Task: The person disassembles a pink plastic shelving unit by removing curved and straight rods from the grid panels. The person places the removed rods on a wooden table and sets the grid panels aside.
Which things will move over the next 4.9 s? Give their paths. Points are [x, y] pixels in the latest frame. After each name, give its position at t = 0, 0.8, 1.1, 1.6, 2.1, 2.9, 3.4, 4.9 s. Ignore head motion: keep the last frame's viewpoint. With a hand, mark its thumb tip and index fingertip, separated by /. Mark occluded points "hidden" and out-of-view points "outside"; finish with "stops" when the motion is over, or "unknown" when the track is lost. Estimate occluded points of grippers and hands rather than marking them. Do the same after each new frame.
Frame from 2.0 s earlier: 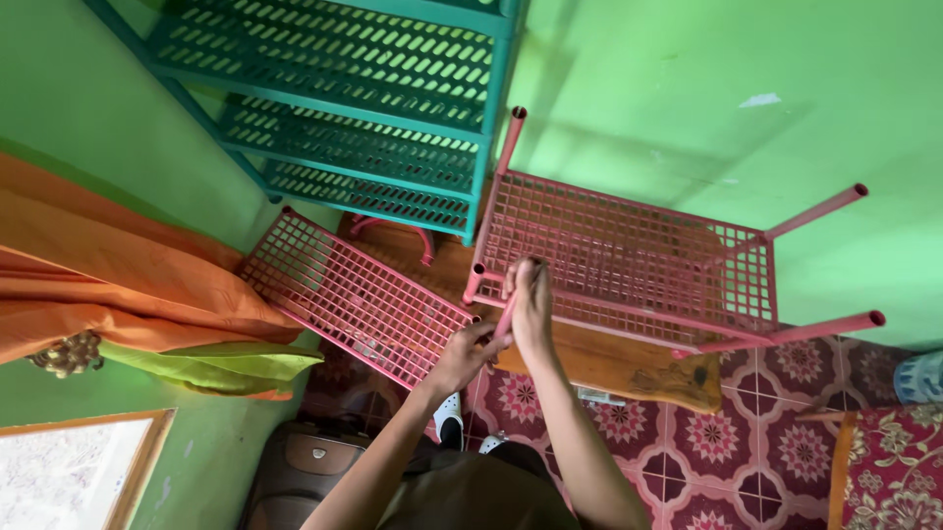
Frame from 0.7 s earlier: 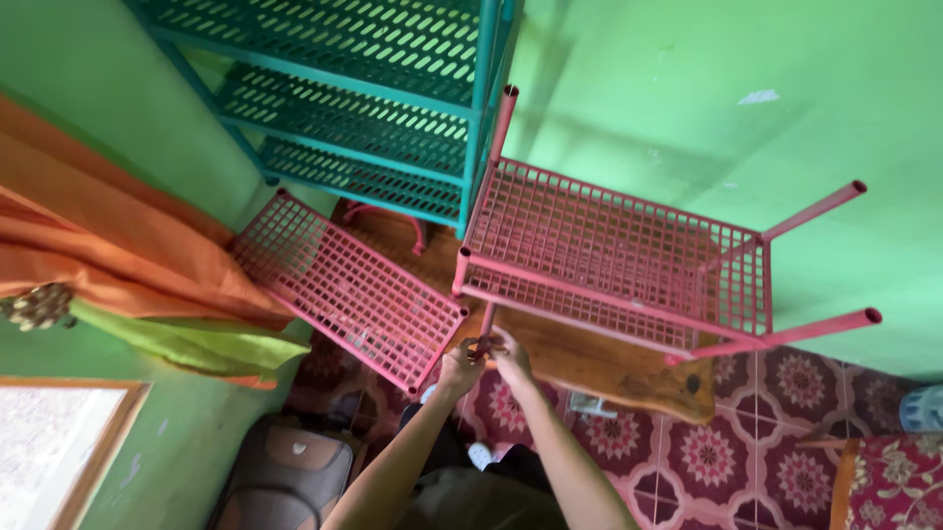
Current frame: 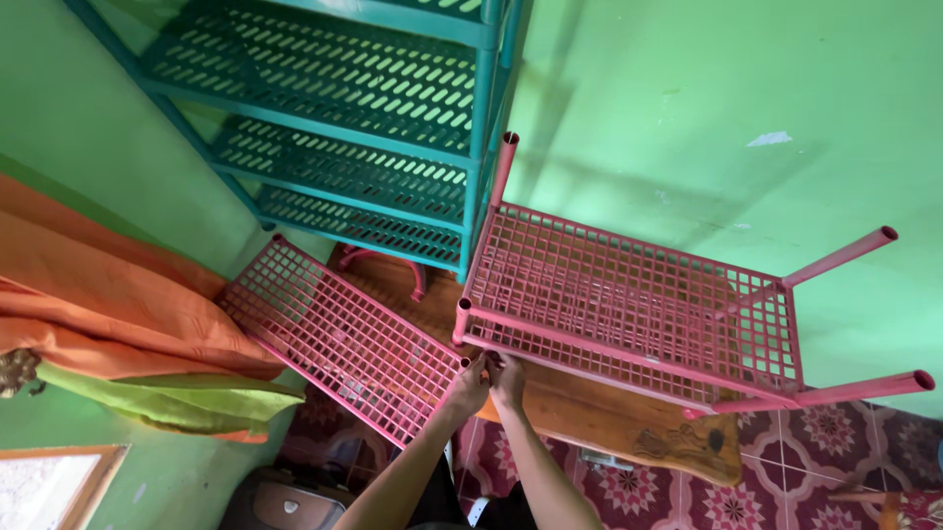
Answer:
pink straight rod: [865, 389] [865, 389] [865, 389] [865, 389] [892, 402] [825, 390] [665, 386] [509, 357]
left hand: [488, 374]/[486, 347] [500, 351]/[493, 353] [622, 373]/[597, 380] [875, 413]/[862, 380] outside [910, 371]/[899, 373] [701, 386]/[707, 384] [507, 373]/[508, 369]
right hand: [485, 355]/[487, 343] [535, 363]/[528, 360] [639, 377]/[633, 377] [902, 434]/[910, 434] [829, 422]/[846, 401] [891, 445]/outside [701, 434]/[688, 422] [502, 365]/[507, 347]

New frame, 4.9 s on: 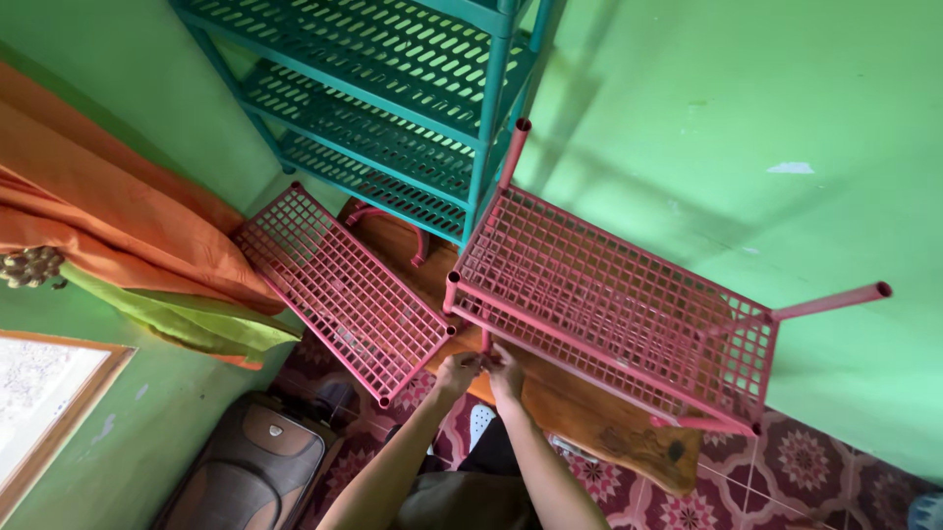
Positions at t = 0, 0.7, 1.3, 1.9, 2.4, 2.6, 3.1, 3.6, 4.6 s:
pink straight rod: [486, 343] [471, 326] hidden hidden hidden hidden hidden hidden hidden
pink straight rod: [513, 155] [513, 155] [513, 155] [522, 151] [521, 158] [518, 161] [526, 156] [525, 155] [542, 196]
left hand: [481, 358]/[483, 354] [468, 349]/[472, 346] [485, 249]/[484, 230] [522, 217]/[513, 184] [523, 218]/[511, 181] [520, 218]/[505, 183] [523, 216]/[512, 183] [523, 215]/[508, 180] [514, 230]/[509, 218]
right hand: [477, 349]/[486, 333] [483, 342]/[479, 344] [522, 249]/[515, 258] [514, 140]/[517, 136] [504, 136]/[504, 152] [502, 138]/[505, 148] [516, 115]/[506, 140] [509, 135]/[508, 144] [544, 159]/[545, 175]

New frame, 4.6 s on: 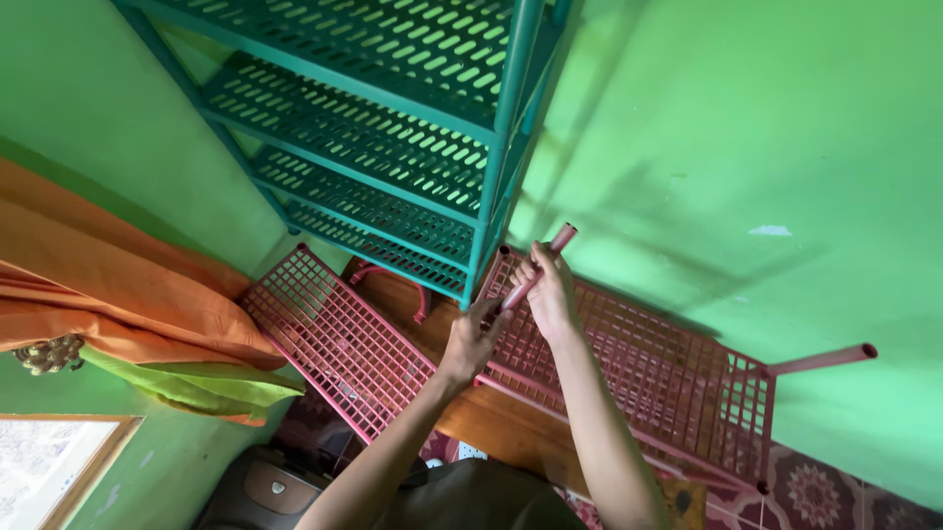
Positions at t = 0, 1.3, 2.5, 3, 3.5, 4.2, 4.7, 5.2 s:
pink straight rod: [536, 269] [471, 457] [498, 432] [501, 400] hidden hidden hidden hidden
left hand: [510, 313]/[504, 299] [465, 513]/[463, 504] [483, 434]/[484, 397] [479, 423]/[485, 385] [471, 419]/[468, 416] [680, 486]/[659, 480] [815, 461]/[798, 420] [917, 399]/[889, 380]
right hand: [536, 245]/[537, 258] [467, 474]/[483, 437] [494, 423]/[497, 417] [490, 388]/[497, 383] [499, 407]/[492, 418] [678, 497]/[675, 516] [812, 484]/[802, 469] [792, 413]/[804, 396]

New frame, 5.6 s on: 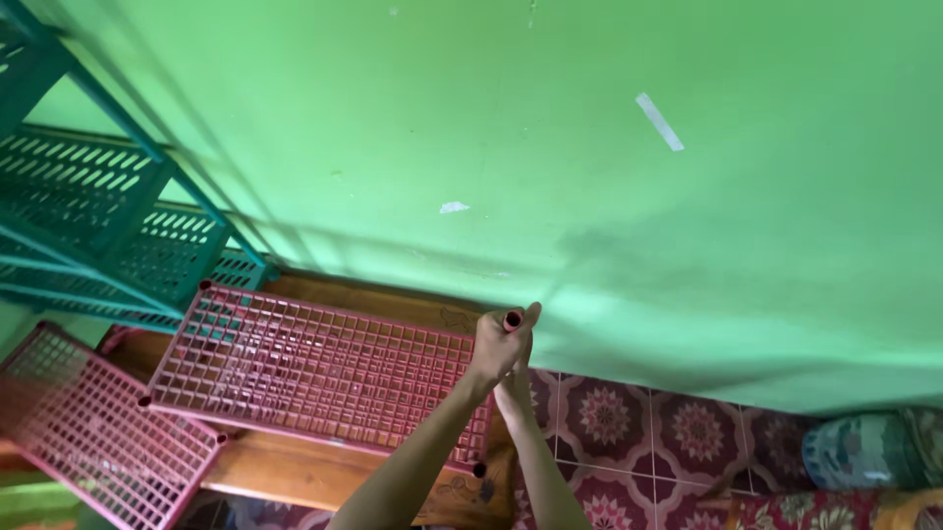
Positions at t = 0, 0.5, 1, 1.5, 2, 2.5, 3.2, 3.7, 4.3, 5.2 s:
pink straight rod: [508, 330] [492, 295] [442, 358] [398, 389] [325, 454] outside [276, 508] [282, 444] [301, 431] hidden
left hand: [536, 309]/[513, 343] [523, 271]/[495, 310] [410, 320]/[432, 331] [362, 392]/[386, 401] [292, 521]/[315, 496] outside outside [255, 492]/[247, 468] [259, 472]/[244, 429] [245, 499]/[233, 458]
right hand: [489, 352]/[496, 339] [489, 354]/[496, 337] [491, 370]/[490, 346] [405, 452]/[396, 455] [342, 525]/[338, 509] outside outside [256, 471]/[258, 464] [267, 431]/[275, 419] [281, 470]/[286, 476]

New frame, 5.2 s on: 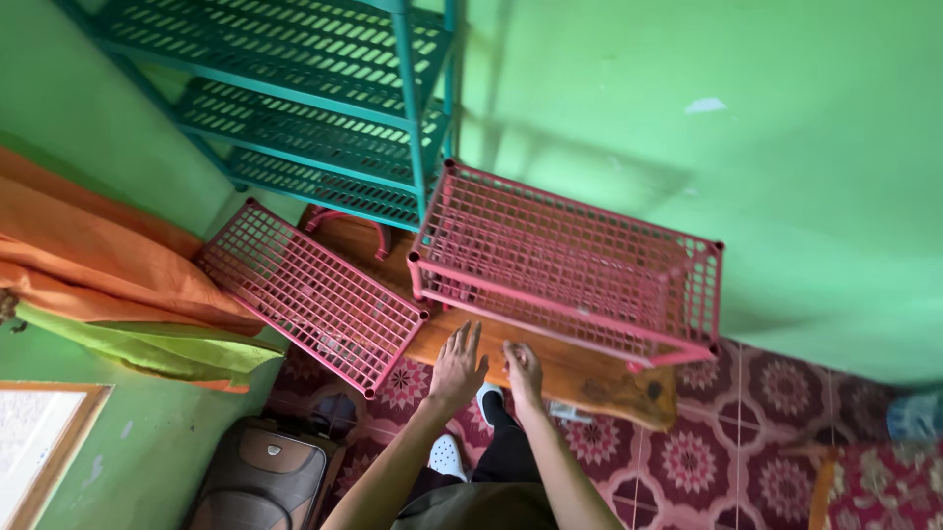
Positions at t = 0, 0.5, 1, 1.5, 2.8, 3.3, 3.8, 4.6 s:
pink grid panel: [570, 253] [570, 253] [570, 253] [584, 249] [619, 250] [632, 246] [599, 251] [580, 260]
left hand: [486, 359]/[473, 322] [636, 381]/[625, 343] [733, 368]/[719, 348] [725, 360]/[724, 347] [725, 350]/[725, 340] [734, 327]/[726, 345] [776, 283]/[763, 233] [775, 268]/[754, 231]
right hand: [506, 342]/[504, 350] [674, 377]/[668, 379] [757, 347]/[743, 339] [745, 347]/[734, 348] [749, 363]/[749, 343] [763, 302]/[753, 296] [746, 272]/[757, 251] [751, 271]/[752, 249]

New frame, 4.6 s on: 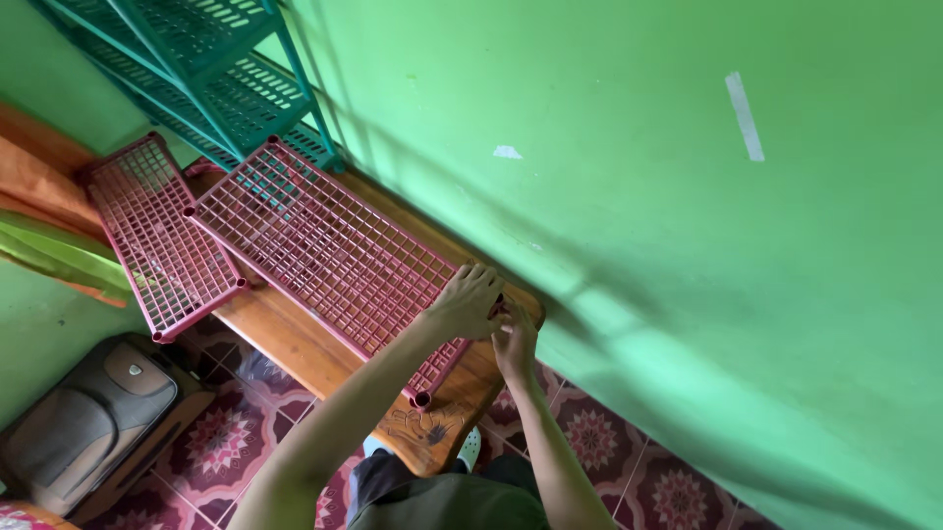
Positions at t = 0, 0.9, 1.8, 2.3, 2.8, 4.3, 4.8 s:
pink grid panel: [337, 262] [340, 260] [340, 260] [340, 260] [343, 225] [373, 244] [392, 242]
left hand: [501, 323]/[496, 282] [425, 321]/[413, 319] [104, 386]/[105, 395] [115, 265]/[131, 259] [185, 190]/[208, 184] [278, 137]/[296, 156] [299, 146]/[315, 151]
right hand: [493, 322]/[497, 301] [470, 330]/[478, 328] [165, 384]/[168, 373] [115, 256]/[98, 212] [180, 185]/[156, 159] [255, 119]/[279, 116] [264, 109]/[285, 118]

